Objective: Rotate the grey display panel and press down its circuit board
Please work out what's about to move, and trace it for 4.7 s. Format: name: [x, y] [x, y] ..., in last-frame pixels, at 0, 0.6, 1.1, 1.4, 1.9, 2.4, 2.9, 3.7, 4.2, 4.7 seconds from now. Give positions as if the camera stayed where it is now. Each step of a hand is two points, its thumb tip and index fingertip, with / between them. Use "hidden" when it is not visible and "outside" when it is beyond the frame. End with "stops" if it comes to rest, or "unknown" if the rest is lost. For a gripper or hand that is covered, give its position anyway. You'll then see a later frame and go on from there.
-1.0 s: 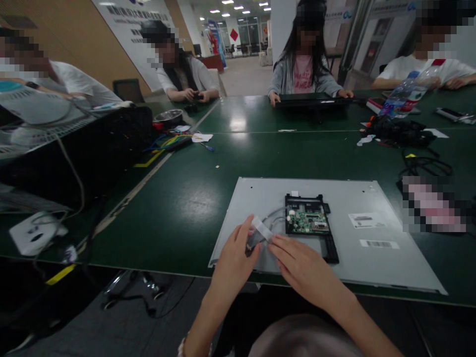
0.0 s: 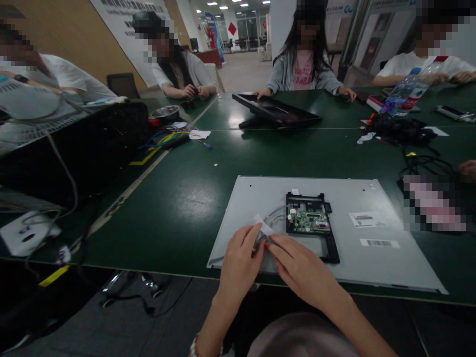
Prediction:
grey display panel: [317, 228] [317, 228] [317, 228] [317, 228] [317, 228] [314, 228] [306, 226] [288, 221] [280, 220] [272, 218]
circuit board in black bracket with cables: [308, 218] [308, 218] [308, 218] [308, 218] [308, 218] [305, 217] [297, 215] [280, 212] [271, 212] [261, 211]
strip of pale grey tape: [263, 226] [263, 224] [270, 224] [273, 225] [269, 230] [265, 231] [260, 229] [251, 229] [245, 228] [235, 224]
left hand: [259, 241]/[261, 226] [261, 233]/[266, 223] [269, 224]/[267, 214] [270, 226]/[268, 212] [264, 229]/[257, 210] [250, 233]/[239, 213] [244, 231]/[233, 214] [264, 239]/[260, 220] [291, 252]/[296, 235] [352, 256]/[353, 239]
right hand: [280, 261]/[266, 246] [277, 254]/[265, 241] [284, 252]/[270, 240] [308, 258]/[292, 241] unknown

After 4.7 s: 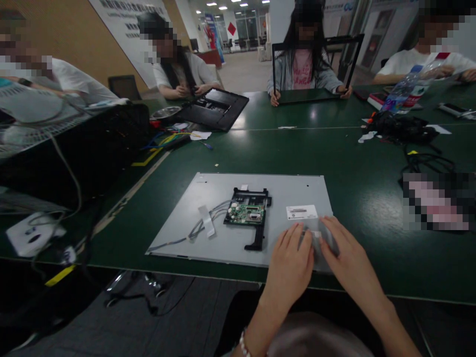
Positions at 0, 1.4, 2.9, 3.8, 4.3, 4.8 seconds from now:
grey display panel: [254, 216] [245, 214] [240, 216] stops
circuit board in black bracket with cables: [248, 210] [237, 207] [158, 176] [225, 204] stops
strip of pale grey tape: [207, 221] [199, 218] hidden [149, 219] [156, 218] [156, 200]
left hand: [309, 250]/[313, 234] [290, 239]/[295, 226] [155, 197]/[153, 204] [191, 218]/[181, 213] [158, 219]/[156, 216] [164, 201]/[159, 199]
right hand: [323, 242]/[319, 222] [306, 246]/[297, 228] [300, 251]/[290, 231] stops

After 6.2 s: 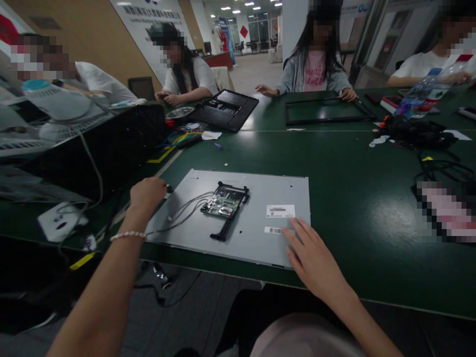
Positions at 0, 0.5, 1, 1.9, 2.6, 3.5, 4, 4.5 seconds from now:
grey display panel: [239, 214] [239, 214] [237, 216] [239, 217] [247, 220] [253, 222] [256, 223] [260, 224]
circuit board in black bracket with cables: [225, 203] [225, 203] [224, 205] [225, 206] [231, 208] [236, 209] [238, 210] [242, 213]
small black and white tape piece: [169, 188] hidden hidden hidden hidden [138, 190] stops
left hand: [168, 189]/[164, 192] [179, 181]/[180, 179] [184, 179]/[184, 179] [177, 180]/[177, 184] [185, 183]/[184, 182] [179, 187]/[186, 187] [176, 187]/[186, 186] [181, 190]/[190, 188]
right hand: [290, 250]/[282, 232] [310, 234]/[310, 209] [326, 223]/[323, 203] [335, 218]/[327, 202] [358, 226]/[343, 207] [345, 229]/[345, 209] [353, 225]/[350, 207] [353, 229]/[355, 209]

